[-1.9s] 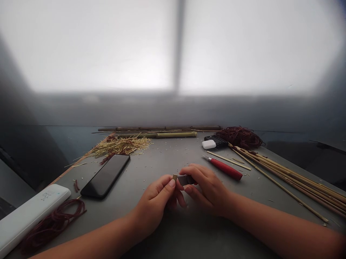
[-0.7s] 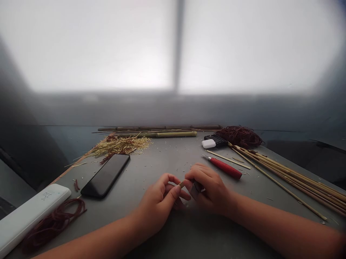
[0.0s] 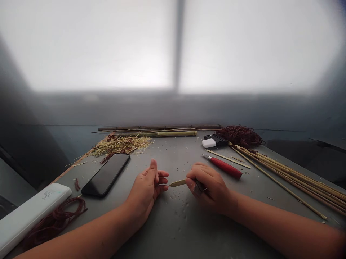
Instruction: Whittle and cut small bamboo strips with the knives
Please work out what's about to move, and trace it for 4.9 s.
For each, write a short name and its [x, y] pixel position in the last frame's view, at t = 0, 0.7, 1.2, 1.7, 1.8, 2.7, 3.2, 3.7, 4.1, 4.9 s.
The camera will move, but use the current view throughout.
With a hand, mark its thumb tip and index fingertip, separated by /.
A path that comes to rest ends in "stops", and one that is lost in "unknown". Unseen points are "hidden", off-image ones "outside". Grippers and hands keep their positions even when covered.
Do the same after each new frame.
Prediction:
small pointed bamboo strip: [178, 183] [178, 178] [167, 172] [175, 171] [176, 171] [176, 174] [175, 173] [175, 173] [177, 187] [176, 178]
orange-red utility knife with wide blade: [200, 187] [201, 183] [195, 183] [194, 176] [194, 176] [194, 177] [194, 177] [195, 178] [201, 167] [193, 182]
left hand: [163, 159]/[158, 179] [184, 180]/[181, 179] [178, 172]/[172, 174] [181, 184]/[180, 175] [181, 183]/[180, 176] [180, 182]/[175, 184] [181, 182]/[172, 186] [180, 179]/[173, 185] [182, 187]/[173, 193] [181, 189]/[178, 190]
right hand: [189, 180]/[191, 189] [190, 175]/[191, 183] [184, 192]/[182, 182] [179, 179]/[178, 177] [179, 180]/[178, 178] [179, 182]/[179, 182] [179, 181]/[179, 181] [179, 179]/[179, 179] [184, 168]/[185, 173] [179, 186]/[183, 191]

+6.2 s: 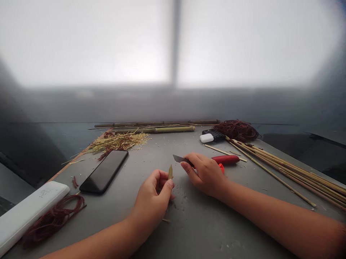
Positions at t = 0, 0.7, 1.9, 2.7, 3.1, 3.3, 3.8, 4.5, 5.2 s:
small pointed bamboo strip: [170, 175] [177, 179] [181, 178] [166, 170] [178, 179] [177, 178] [173, 175] [170, 171] [172, 175]
orange-red utility knife with wide blade: [197, 164] [195, 177] [197, 177] [196, 183] [194, 185] [193, 186] [195, 182] [191, 174] [189, 178]
left hand: [177, 180]/[171, 183] [171, 191]/[173, 183] [179, 186]/[177, 184] [174, 165]/[172, 174] [181, 178]/[182, 196] [180, 185]/[182, 196] [178, 177]/[178, 191] [181, 179]/[176, 184] [186, 183]/[170, 190]
right hand: [183, 161]/[185, 164] [187, 173]/[188, 178] [187, 173]/[189, 178] [184, 175]/[182, 179] [185, 180]/[183, 185] [188, 182]/[185, 187] [185, 191]/[180, 182] [179, 178]/[177, 178] [180, 183]/[179, 183]

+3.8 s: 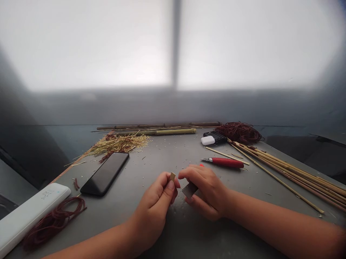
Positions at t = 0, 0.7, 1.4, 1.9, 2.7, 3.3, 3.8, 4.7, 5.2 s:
small pointed bamboo strip: [172, 178] [170, 174] [171, 178] [170, 176] [160, 173] hidden hidden hidden hidden
orange-red utility knife with wide blade: [194, 186] [190, 177] [189, 181] [190, 178] [188, 171] [194, 155] [192, 154] [187, 158] [185, 161]
left hand: [177, 180]/[177, 195] [180, 183]/[175, 188] [185, 187]/[170, 193] [183, 181]/[169, 188] [174, 170]/[162, 182] [154, 156]/[159, 176] [187, 182]/[176, 210] [170, 176]/[171, 183] [154, 153]/[154, 158]
right hand: [184, 195]/[180, 186] [178, 181]/[177, 181] [179, 186]/[179, 186] [179, 181]/[178, 183] [180, 174]/[174, 166] [188, 154]/[184, 153] [188, 151]/[183, 154] [183, 156]/[182, 159] [180, 160]/[178, 163]

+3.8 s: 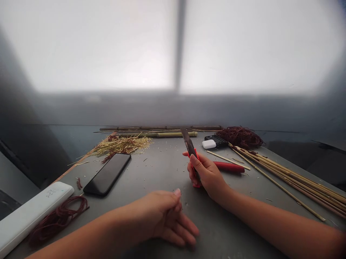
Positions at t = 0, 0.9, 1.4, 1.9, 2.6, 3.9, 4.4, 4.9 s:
small pointed bamboo strip: hidden hidden hidden [168, 169] [169, 172] [174, 180] [169, 177] [169, 172]
orange-red utility knife with wide blade: [193, 158] [188, 162] [186, 164] [187, 169] [190, 179] [190, 186] [188, 182] [190, 179]
left hand: [188, 184]/[177, 212] [171, 178]/[172, 185] [156, 155]/[155, 160] [177, 168]/[173, 178] [176, 170]/[170, 182] [189, 189]/[172, 194] [184, 182]/[169, 192] [170, 174]/[172, 187]
right hand: [189, 154]/[185, 157] [184, 159]/[183, 162] [182, 163]/[180, 166] unknown

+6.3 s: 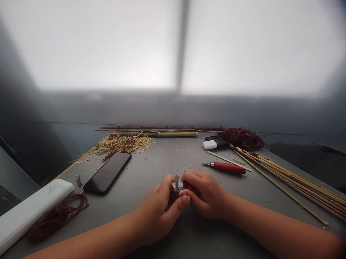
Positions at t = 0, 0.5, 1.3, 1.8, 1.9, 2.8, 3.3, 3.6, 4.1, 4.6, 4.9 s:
left hand: [188, 196]/[175, 198] [189, 195]/[175, 199] [175, 181]/[169, 198] [179, 179]/[176, 192] [179, 180]/[176, 193] [176, 183]/[170, 195] [187, 196]/[174, 199] [189, 193]/[174, 198] stops

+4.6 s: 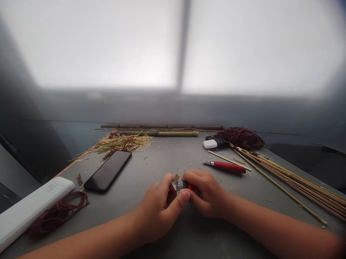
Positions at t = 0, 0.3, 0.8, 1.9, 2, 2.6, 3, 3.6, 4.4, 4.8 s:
orange-red utility knife with wide blade: [191, 186] [191, 186] [191, 184] [190, 179] [190, 181] [191, 184] [191, 180] [191, 177] [191, 185] [191, 183]
left hand: [189, 192]/[173, 197] [189, 192]/[175, 197] [187, 189]/[172, 198] [185, 180]/[168, 190] [186, 183]/[172, 192] [188, 187]/[172, 195] unknown
right hand: [180, 190]/[190, 194] [180, 190]/[191, 194] [179, 187]/[191, 193] [180, 179]/[190, 185] [180, 182]/[189, 187] [181, 186]/[191, 191] [180, 180]/[191, 186] [180, 175]/[192, 183] [181, 187]/[192, 192] [180, 184]/[192, 190]

